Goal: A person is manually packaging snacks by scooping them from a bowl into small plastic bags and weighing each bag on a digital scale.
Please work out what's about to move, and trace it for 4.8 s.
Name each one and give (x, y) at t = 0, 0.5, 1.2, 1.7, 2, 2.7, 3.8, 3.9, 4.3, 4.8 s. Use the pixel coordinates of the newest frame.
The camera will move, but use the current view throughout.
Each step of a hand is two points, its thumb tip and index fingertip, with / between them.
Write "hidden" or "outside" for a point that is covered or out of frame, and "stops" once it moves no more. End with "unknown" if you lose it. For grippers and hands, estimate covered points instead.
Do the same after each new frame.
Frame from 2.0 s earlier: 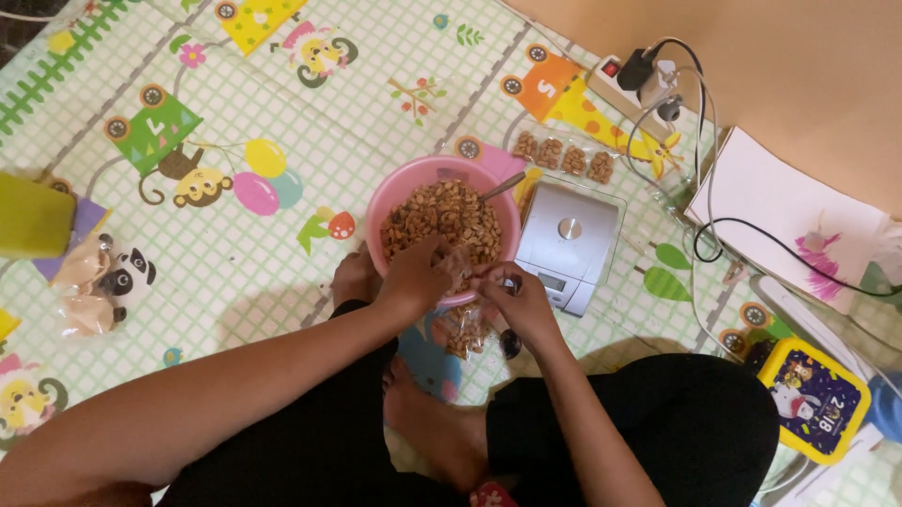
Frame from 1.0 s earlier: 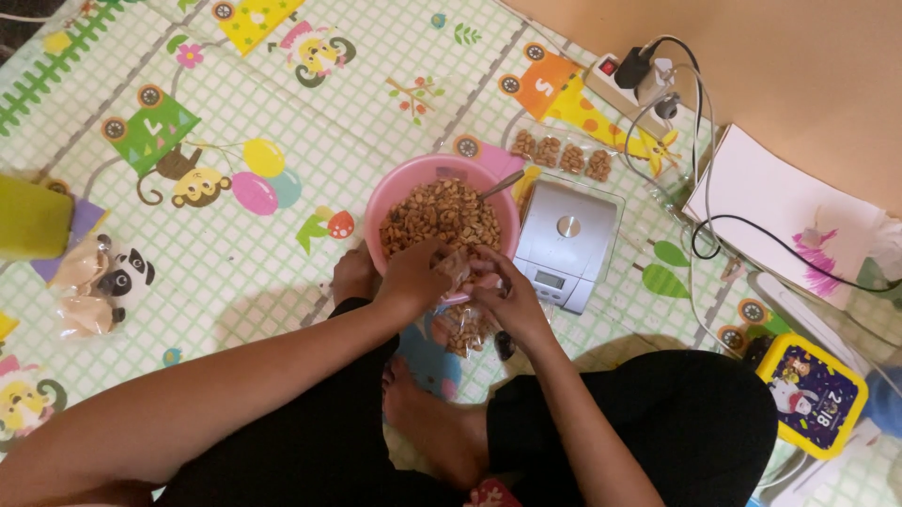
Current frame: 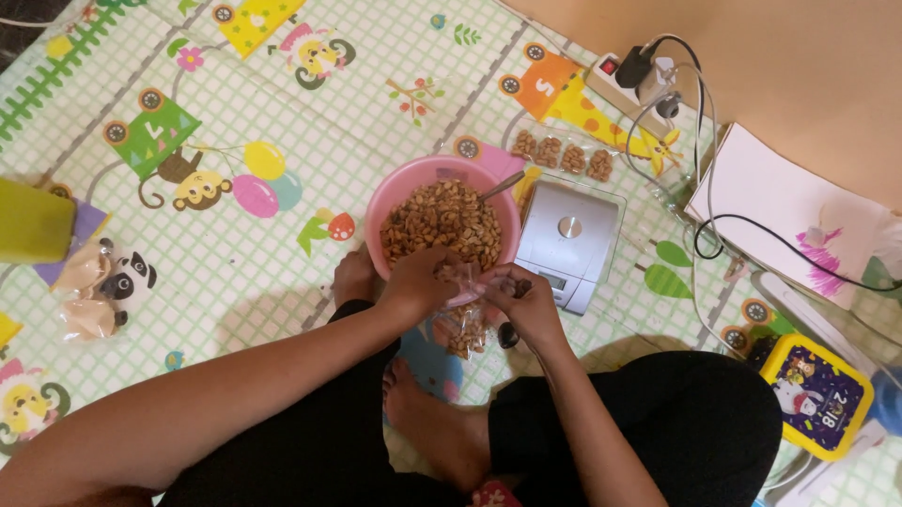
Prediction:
small clear snack bag: (467, 284) (465, 287) (472, 287) (472, 287) (475, 283) (486, 282) (455, 244) (454, 244) (459, 257) (473, 279)
metal spoon: (513, 311) (512, 311) (506, 307) (512, 300) (529, 314) (532, 318) (498, 282) (503, 279) (533, 268) (524, 300)
left hand: (455, 286)/(458, 265) (453, 284)/(459, 269) (465, 287)/(466, 277) (466, 278)/(465, 272) (468, 263)/(472, 259) (481, 284)/(475, 280) (477, 258)/(451, 228) (478, 256)/(459, 243) (475, 269)/(464, 262) (488, 305)/(477, 279)
right hand: (479, 291)/(482, 278) (475, 295)/(477, 276) (483, 281)/(482, 272) (494, 279)/(491, 267) (496, 282)/(493, 269) (517, 274)/(504, 277) (509, 263)/(492, 273) (521, 260)/(501, 272) (581, 252)/(546, 267) (555, 307)/(536, 303)

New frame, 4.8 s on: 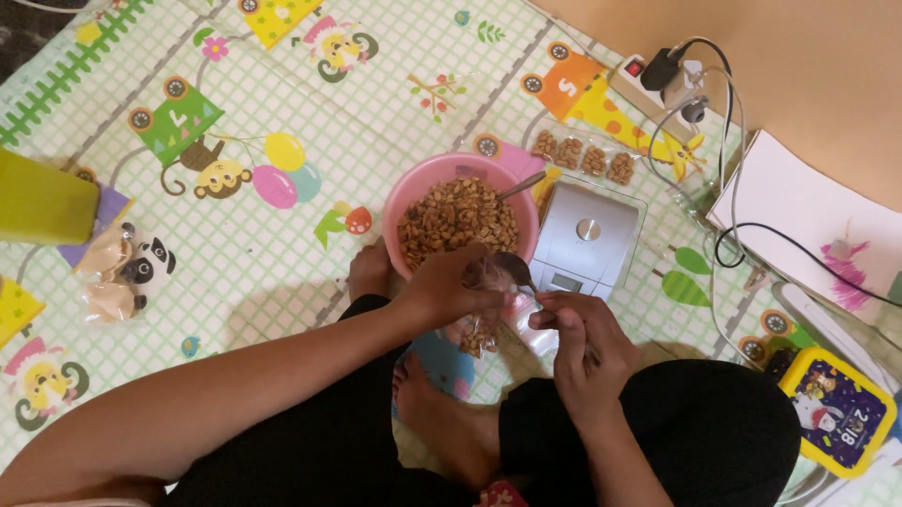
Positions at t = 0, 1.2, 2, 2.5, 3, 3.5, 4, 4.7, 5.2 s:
small clear snack bag: (486, 276) (478, 250) (490, 278) (491, 292) (500, 298) (509, 304) (504, 283) stops
metal spoon: (538, 299) (525, 271) (543, 289) (564, 302) (577, 318) (584, 302) (506, 264) stops
left hand: (501, 302)/(490, 276) (491, 270)/(466, 244) (504, 295)/(492, 260) (506, 304)/(501, 284) (506, 304)/(508, 299) (512, 331)/(510, 304) (501, 297)/(498, 281) (501, 285)/(497, 269) (498, 281)/(505, 276)
right hand: (570, 306)/(551, 302) (560, 250)/(535, 270) (572, 290)/(549, 305) (620, 283)/(585, 313) (627, 295)/(593, 331) (660, 273)/(614, 308) (533, 272)/(532, 270) (521, 291)/(525, 282) (520, 289)/(519, 278)

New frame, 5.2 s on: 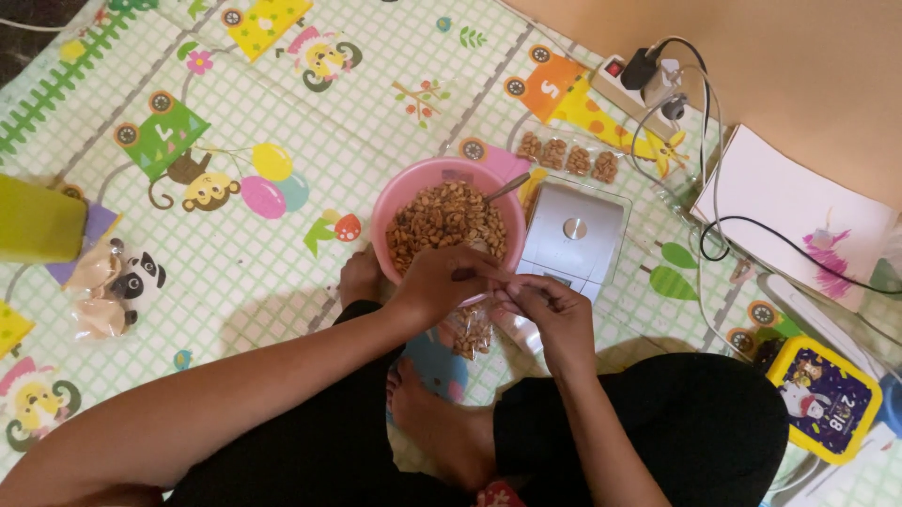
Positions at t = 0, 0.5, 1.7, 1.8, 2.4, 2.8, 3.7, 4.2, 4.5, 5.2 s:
left hand: (489, 282)/(496, 277) (490, 281)/(493, 271) (504, 285)/(497, 270) (502, 281)/(496, 269) (497, 289)/(496, 280) (496, 287)/(504, 280) (504, 301)/(507, 294) (494, 296)/(506, 273) (491, 300)/(500, 275) (492, 299)/(499, 273)
right hand: (511, 289)/(510, 279) (513, 288)/(508, 283) (525, 291)/(525, 287) (530, 290)/(530, 287) (511, 297)/(511, 291) (519, 293)/(513, 289) (521, 314)/(522, 290) (510, 308)/(520, 293) (517, 305)/(525, 301) (519, 304)/(507, 303)

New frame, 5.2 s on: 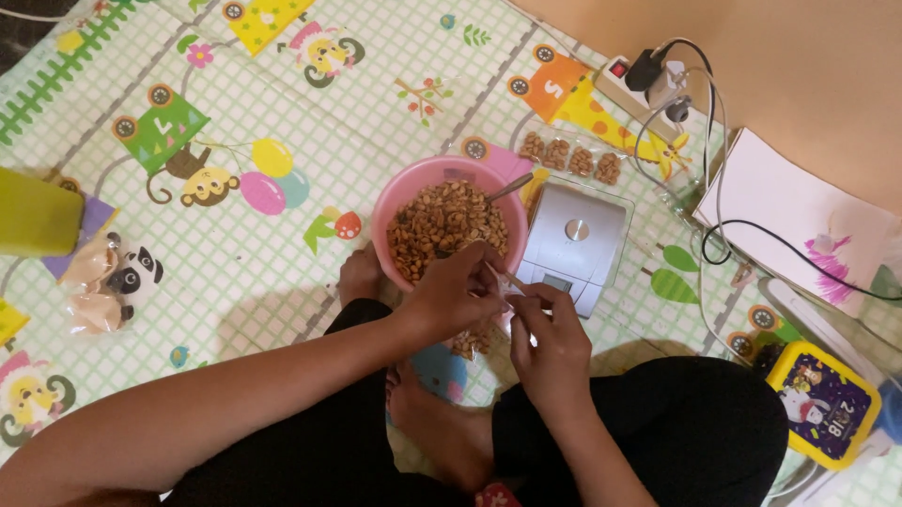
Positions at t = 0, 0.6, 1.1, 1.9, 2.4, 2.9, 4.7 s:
small clear snack bag: (502, 287) (499, 286) (511, 297) (515, 302) (518, 301) (535, 300) (486, 345)
left hand: (493, 298)/(501, 272) (488, 286)/(497, 275) (506, 299)/(505, 288) (512, 316)/(513, 299) (514, 312)/(516, 300) (512, 301)/(516, 292) unknown
right hand: (522, 304)/(510, 302) (509, 303)/(519, 287) (523, 310)/(550, 280) (521, 323)/(563, 273) (530, 317)/(565, 266) (556, 313)/(601, 281) (515, 329)/(502, 302)

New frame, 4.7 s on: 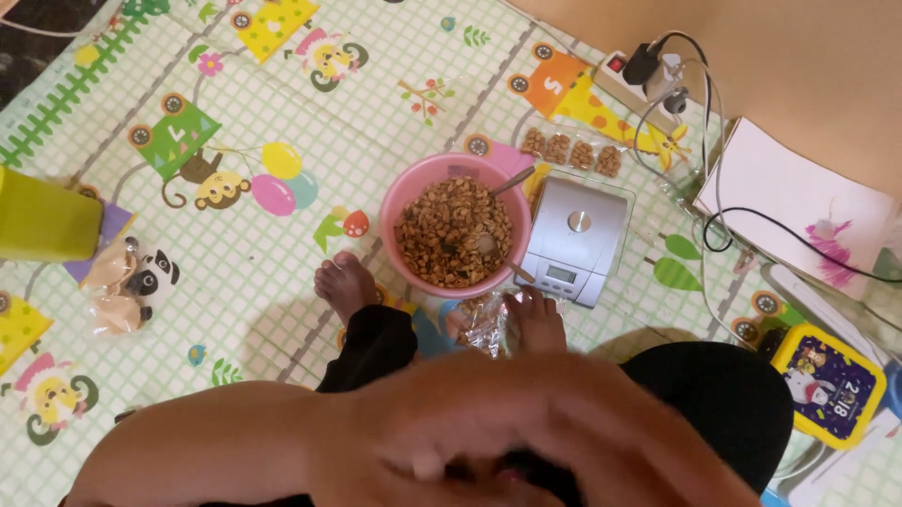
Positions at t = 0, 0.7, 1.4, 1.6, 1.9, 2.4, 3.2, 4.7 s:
small clear empty bag: hidden (542, 320) (524, 314) (515, 315) (509, 324) (502, 322) (496, 317) (501, 344)
right hand: (519, 320)/(505, 293) (557, 321)/(554, 310) (522, 337)/(537, 333) (514, 344)/(524, 340) (506, 346)/(507, 330) (506, 342)/(507, 335) (507, 335)/(513, 324) (712, 260)/(700, 253)

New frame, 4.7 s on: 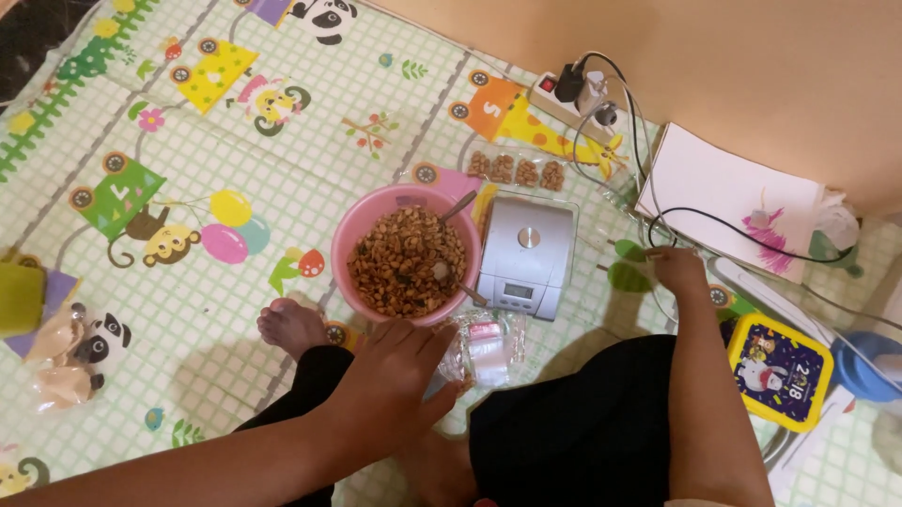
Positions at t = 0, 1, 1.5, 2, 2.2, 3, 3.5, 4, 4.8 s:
yellow and navy lunch box: (777, 370) (777, 370) (777, 370) (777, 370) (777, 370) (770, 344) (799, 346) (820, 204) (796, 203)
left hand: (459, 388)/(457, 329) (451, 405)/(456, 345) (449, 404)/(455, 344) (448, 403)/(455, 344) (446, 403)/(455, 342) (448, 406)/(454, 348) (453, 401)/(456, 340) (443, 393)/(444, 339) (436, 398)/(442, 341)
right hand: (657, 262)/(646, 256) (686, 292)/(674, 289) (711, 285)/(721, 277) (735, 375)/(743, 387) (726, 354)/(722, 357) (772, 361)/(767, 360) (805, 376)/(806, 353) (831, 224)/(813, 222) (745, 383)/(762, 383)

